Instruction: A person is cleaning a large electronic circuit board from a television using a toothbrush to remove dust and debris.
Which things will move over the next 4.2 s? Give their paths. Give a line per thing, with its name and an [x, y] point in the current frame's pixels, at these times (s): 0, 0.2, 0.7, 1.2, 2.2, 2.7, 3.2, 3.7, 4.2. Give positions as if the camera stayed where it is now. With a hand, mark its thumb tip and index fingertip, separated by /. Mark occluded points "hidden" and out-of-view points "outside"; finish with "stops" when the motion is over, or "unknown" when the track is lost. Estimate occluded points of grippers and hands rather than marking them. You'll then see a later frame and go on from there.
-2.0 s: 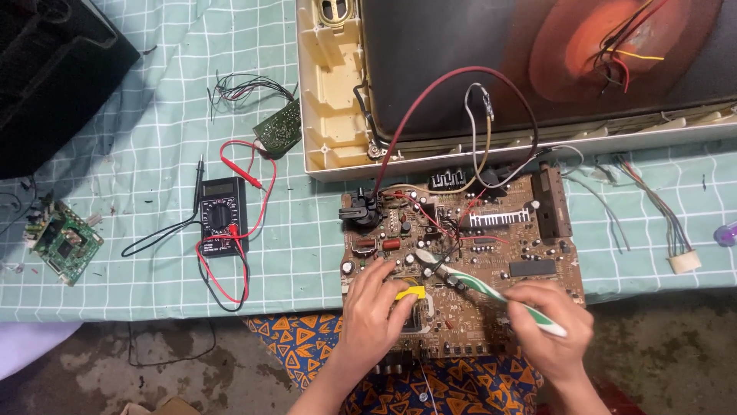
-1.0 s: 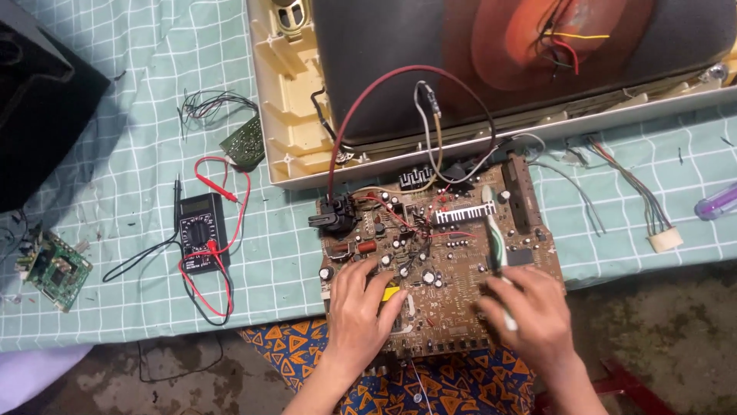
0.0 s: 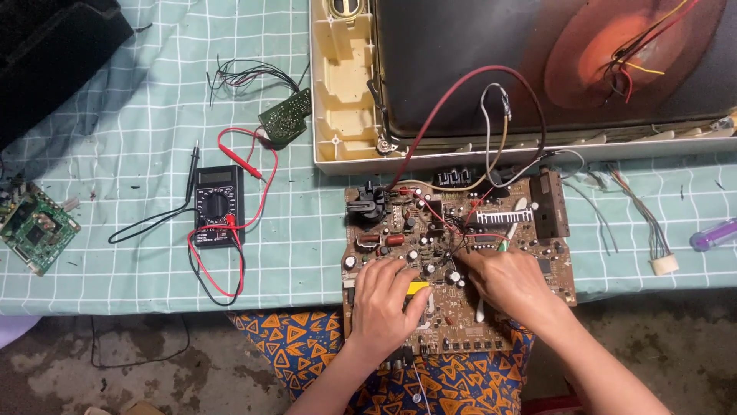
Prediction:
right hand: [470, 261]/[457, 243] [475, 258]/[472, 259] [471, 250]/[474, 259] [463, 248]/[470, 255] [472, 238]/[462, 241] [469, 252]/[473, 258] [473, 262]/[469, 260] [488, 259]/[478, 277] [462, 250]/[473, 267]

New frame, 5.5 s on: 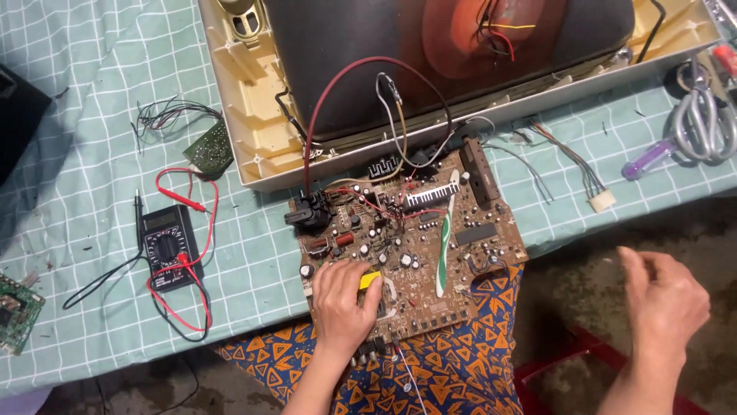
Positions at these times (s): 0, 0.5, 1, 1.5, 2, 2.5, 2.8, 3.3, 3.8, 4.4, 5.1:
right hand: [624, 250]/[640, 257] [588, 240]/[592, 243] [469, 283]/[470, 277] [429, 268]/[429, 264] [405, 250]/[408, 244] [398, 255]/[403, 249] [406, 243]/[417, 248] [391, 240]/[388, 240] [419, 236]/[395, 241] [406, 234]/[391, 239] [419, 231]/[417, 222]

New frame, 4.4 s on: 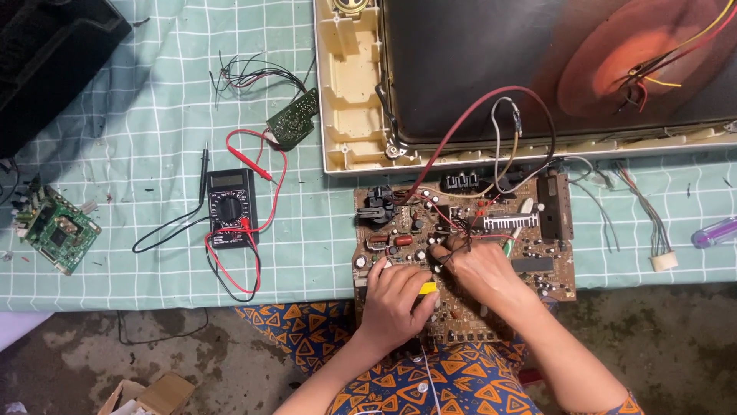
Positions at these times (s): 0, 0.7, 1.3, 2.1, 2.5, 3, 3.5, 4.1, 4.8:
right hand: [460, 250]/[444, 250] [479, 254]/[478, 244] [464, 250]/[472, 261] [472, 249]/[470, 254] [470, 250]/[469, 259] [466, 249]/[472, 261] [466, 253]/[463, 251] [466, 251]/[478, 263] [466, 259]/[481, 267]

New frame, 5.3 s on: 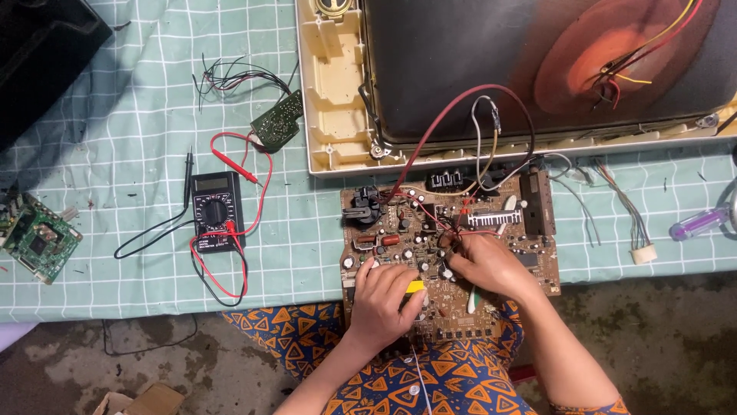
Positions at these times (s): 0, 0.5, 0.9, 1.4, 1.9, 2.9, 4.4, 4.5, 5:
green and white toothbrush: [497, 235] [497, 235] [497, 235] [497, 235] [497, 235] [572, 290] [501, 303] [505, 302] [494, 294]
right hand: [453, 258]/[465, 268] [447, 256]/[460, 269] [448, 256]/[465, 270] [446, 252]/[456, 265] [481, 255]/[483, 254] [555, 308]/[577, 310] [519, 322]/[502, 324] [525, 318]/[508, 320] [505, 301]/[501, 295]

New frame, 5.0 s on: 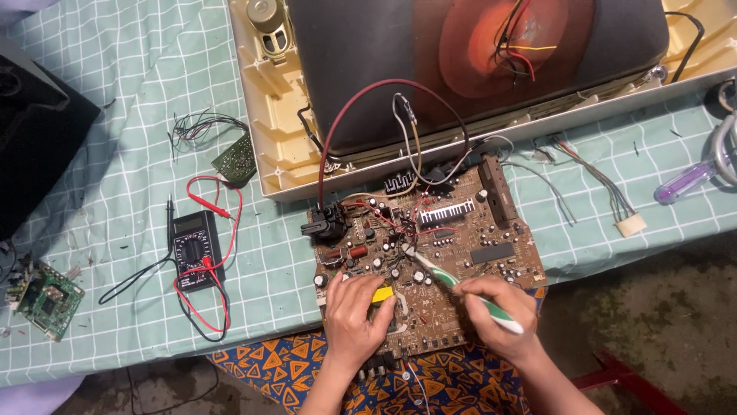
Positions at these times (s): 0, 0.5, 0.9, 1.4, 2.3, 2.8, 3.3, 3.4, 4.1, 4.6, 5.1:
green and white toothbrush: [463, 288] [477, 281] [499, 284] [524, 295] [544, 301] [539, 300] [533, 299] [534, 299] [518, 288] [535, 304] [537, 302]
left hand: [395, 297]/[383, 279] [395, 298]/[383, 279] [396, 298]/[384, 280] [422, 270]/[433, 254] [416, 263]/[423, 248] [413, 272]/[428, 253] [408, 271]/[426, 250] [401, 281]/[425, 259] [242, 358]/[228, 346] [463, 282]/[442, 249] [460, 280]/[439, 247]
right hand: [473, 294]/[469, 288] [484, 284]/[482, 276] [520, 283]/[514, 278] [546, 296]/[542, 292] [567, 304]/[563, 301] [557, 304]/[553, 301] [549, 302]/[545, 300] [550, 302]/[546, 299] [533, 288]/[529, 286] [549, 306]/[546, 304] [549, 301]/[546, 302]

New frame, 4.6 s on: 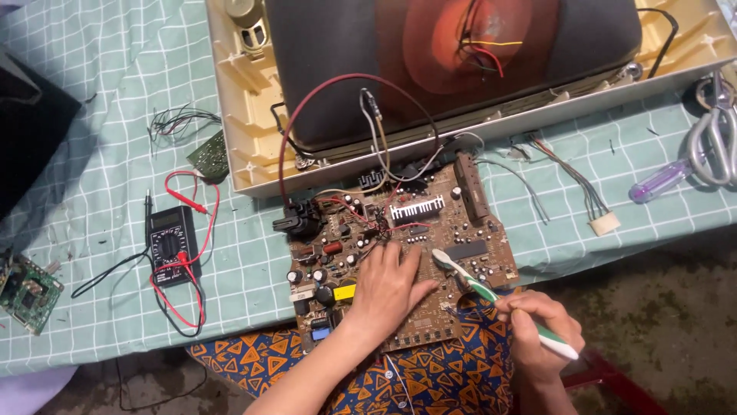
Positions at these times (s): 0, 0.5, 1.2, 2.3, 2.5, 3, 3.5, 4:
green and white toothbrush: [502, 303] [504, 301] [442, 306] [445, 317] [466, 318] [481, 301] [529, 273] [573, 274]
left hand: [435, 281]/[415, 247] [433, 279]/[413, 246] [357, 292]/[345, 274] [337, 296]/[331, 281] stops
right hand: [516, 306]/[512, 304] [515, 300]/[512, 302] [460, 316]/[456, 309] [464, 326]/[460, 317] [482, 324]/[480, 314] [498, 306]/[499, 299] [545, 271]/[546, 263] [598, 275]/[603, 265]

